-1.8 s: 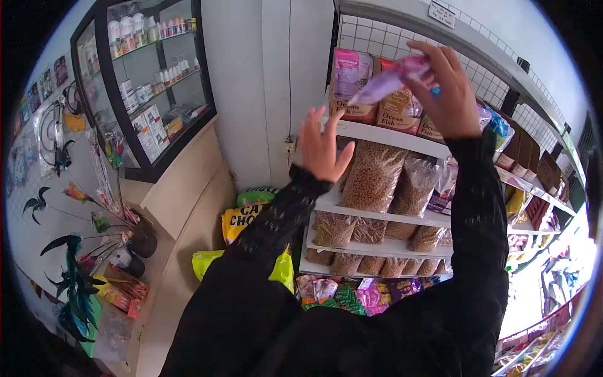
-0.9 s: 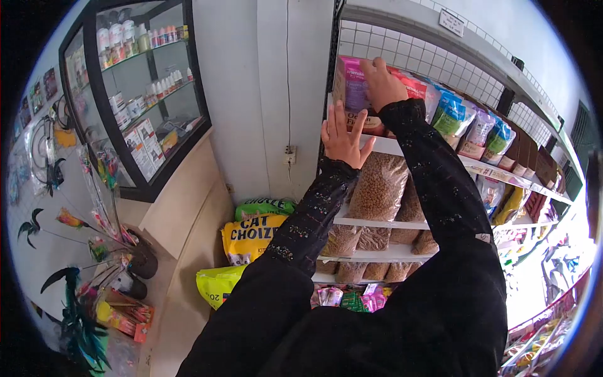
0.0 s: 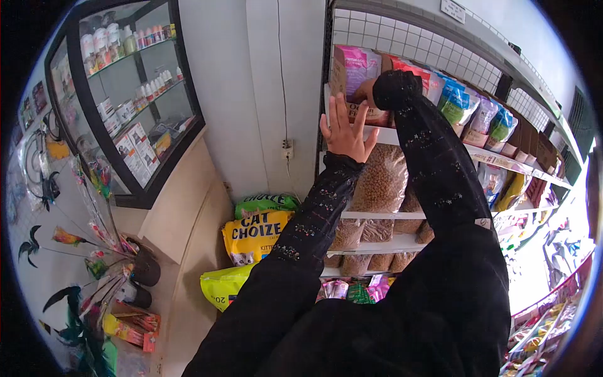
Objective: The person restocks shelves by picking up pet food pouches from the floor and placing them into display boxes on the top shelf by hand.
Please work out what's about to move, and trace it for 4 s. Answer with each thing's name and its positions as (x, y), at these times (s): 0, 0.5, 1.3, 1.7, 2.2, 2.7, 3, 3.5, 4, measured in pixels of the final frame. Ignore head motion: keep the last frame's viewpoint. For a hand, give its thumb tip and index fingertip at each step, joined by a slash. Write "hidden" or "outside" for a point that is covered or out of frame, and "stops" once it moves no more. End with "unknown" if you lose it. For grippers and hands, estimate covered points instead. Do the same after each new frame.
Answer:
left hand: (375, 128)/(364, 102) (374, 128)/(364, 101) (377, 213)/(377, 205) (369, 309)/(370, 305) (375, 329)/(375, 327) (383, 313)/(381, 313) (384, 300)/(380, 307) (383, 294)/(381, 303) (386, 304)/(385, 304)
right hand: (364, 105)/(351, 102) (363, 101)/(358, 93) (421, 237)/(409, 238) (389, 331)/(385, 330) (393, 338)/(392, 338) (401, 305)/(403, 300) (398, 305)/(401, 300) (398, 298)/(398, 294) (400, 309)/(405, 304)

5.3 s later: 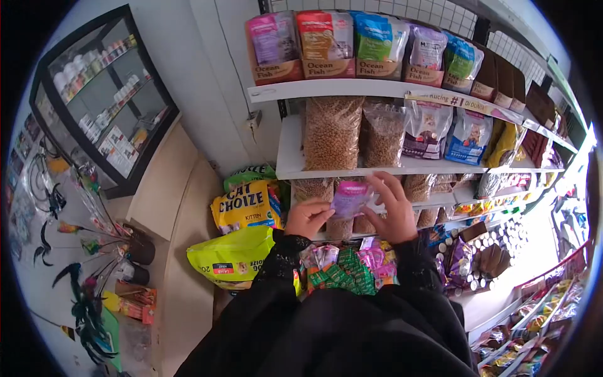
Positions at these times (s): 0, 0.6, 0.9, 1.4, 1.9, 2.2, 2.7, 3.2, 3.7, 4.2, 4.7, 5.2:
pink and lilac pet food pouch: (351, 199) (293, 112) (245, 29) (263, 40) (264, 36) (269, 37) (266, 37) (265, 46) (266, 39) (263, 44) hidden hidden
left hand: (331, 213)/(329, 209) (277, 136)/(276, 125) (275, 91)/(256, 66) (288, 96)/(270, 66) (287, 97)/(271, 69) (287, 97)/(272, 70) (287, 96)/(272, 71) (289, 96)/(272, 68) (289, 96)/(273, 71) (290, 101)/(271, 72) (337, 249)/(336, 243) (346, 290)/(346, 288)
right hand: (373, 205)/(382, 171) (320, 107)/(305, 75) (269, 19)/outside (279, 33)/(273, 19) (275, 52)/(270, 46) (275, 57)/(270, 52) (282, 63)/(266, 54) (282, 65)/(269, 47) (278, 57)/(270, 43) (294, 110)/(291, 101) (389, 264)/(384, 265) (386, 293)/(387, 292)

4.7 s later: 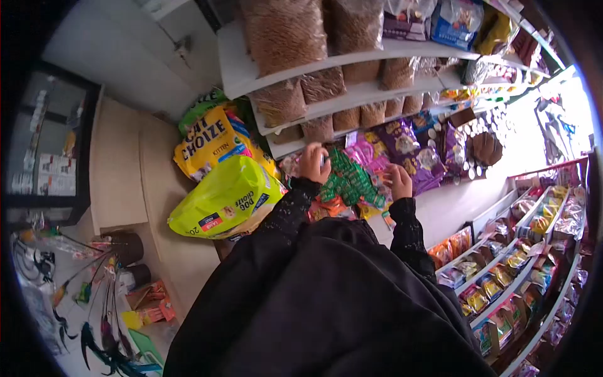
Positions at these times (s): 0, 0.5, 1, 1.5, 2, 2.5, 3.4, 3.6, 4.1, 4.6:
green and orange pet food pouch: hidden (386, 178) (386, 178) (385, 175) (353, 174) (352, 174) (354, 172) (350, 174) stops
pink and lilac pet food pouch: hidden (377, 167) (377, 167) (377, 167) (377, 167) (377, 167) (387, 162) (389, 165) (399, 159) (396, 127)
left hand: (328, 161)/(325, 154) (346, 198)/(345, 197) (364, 185)/(363, 185) (364, 186)/(363, 186) (348, 175)/(345, 173) (354, 179)/(350, 175) (360, 173)/(356, 165) (375, 164)/(373, 157) (385, 159)/(385, 157) (373, 130)/(374, 126)
right hand: (393, 167)/(387, 167) (388, 192)/(389, 191) (388, 186)/(399, 188) (383, 180)/(388, 186) (357, 181)/(359, 183) (375, 174)/(374, 167) (393, 166)/(393, 163) (400, 162)/(400, 159) (414, 154)/(416, 150) (425, 124)/(427, 109)

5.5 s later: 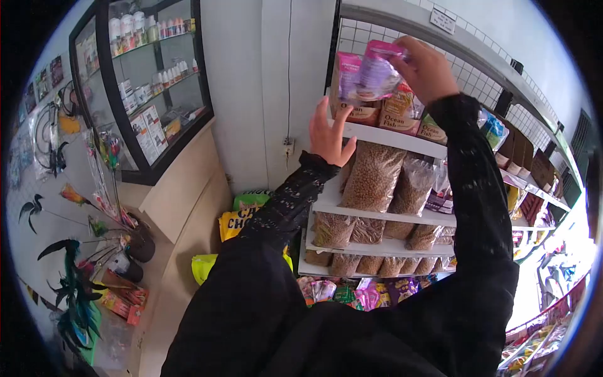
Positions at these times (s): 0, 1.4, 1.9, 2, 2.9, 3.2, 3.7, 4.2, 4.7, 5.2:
pink and lilac pet food pouch: (379, 72) (354, 77) stops
pink and lilac pet food pouch: hidden hidden hidden hidden (384, 316) (384, 316) (381, 317) (379, 311) (395, 310) (421, 267)
left hand: (353, 137)/(349, 107) (359, 134)/(353, 109) (359, 134)/(354, 106) (357, 134)/(344, 108) (365, 321)/(368, 319) (366, 320)/(367, 319) (367, 323)/(367, 322) (370, 311)/(368, 313) (383, 314)/(383, 312) (406, 273)/(404, 272)
right hand: (397, 58)/(399, 45) (353, 110)/(345, 104) (367, 120)/(364, 104) (375, 148)/(375, 134) (383, 333)/(384, 333) (385, 326)/(389, 325) (385, 324)/(388, 326) (379, 321)/(381, 319) (393, 321)/(401, 318) (418, 285)/(432, 273)

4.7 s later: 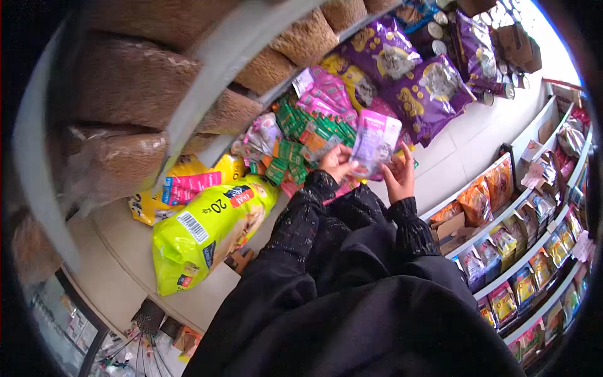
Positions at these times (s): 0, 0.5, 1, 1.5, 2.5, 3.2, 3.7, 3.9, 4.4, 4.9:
pink and lilac pet food pouch: (374, 144) (220, 346) hidden hidden hidden hidden hidden hidden hidden hidden
left hand: (356, 161)/(353, 152) (211, 328)/(204, 319) unknown
right hand: (384, 167)/(399, 146) (313, 324)/(363, 310) unknown

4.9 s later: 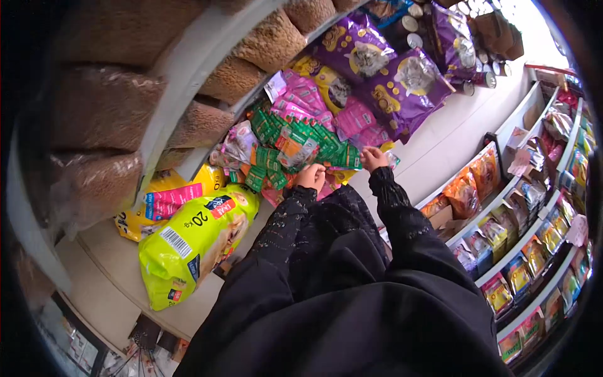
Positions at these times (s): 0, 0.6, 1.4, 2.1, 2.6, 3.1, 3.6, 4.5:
pink and lilac pet food pouch: (355, 120) (355, 120) (343, 135) (227, 316) hidden hidden hidden hidden
left hand: (324, 173)/(323, 169) (328, 152)/(329, 149) (336, 144)/(339, 139) outside/(165, 376) unknown
right hand: (363, 149)/(363, 148) (348, 138)/(355, 139) (361, 158)/(371, 141) outside unknown

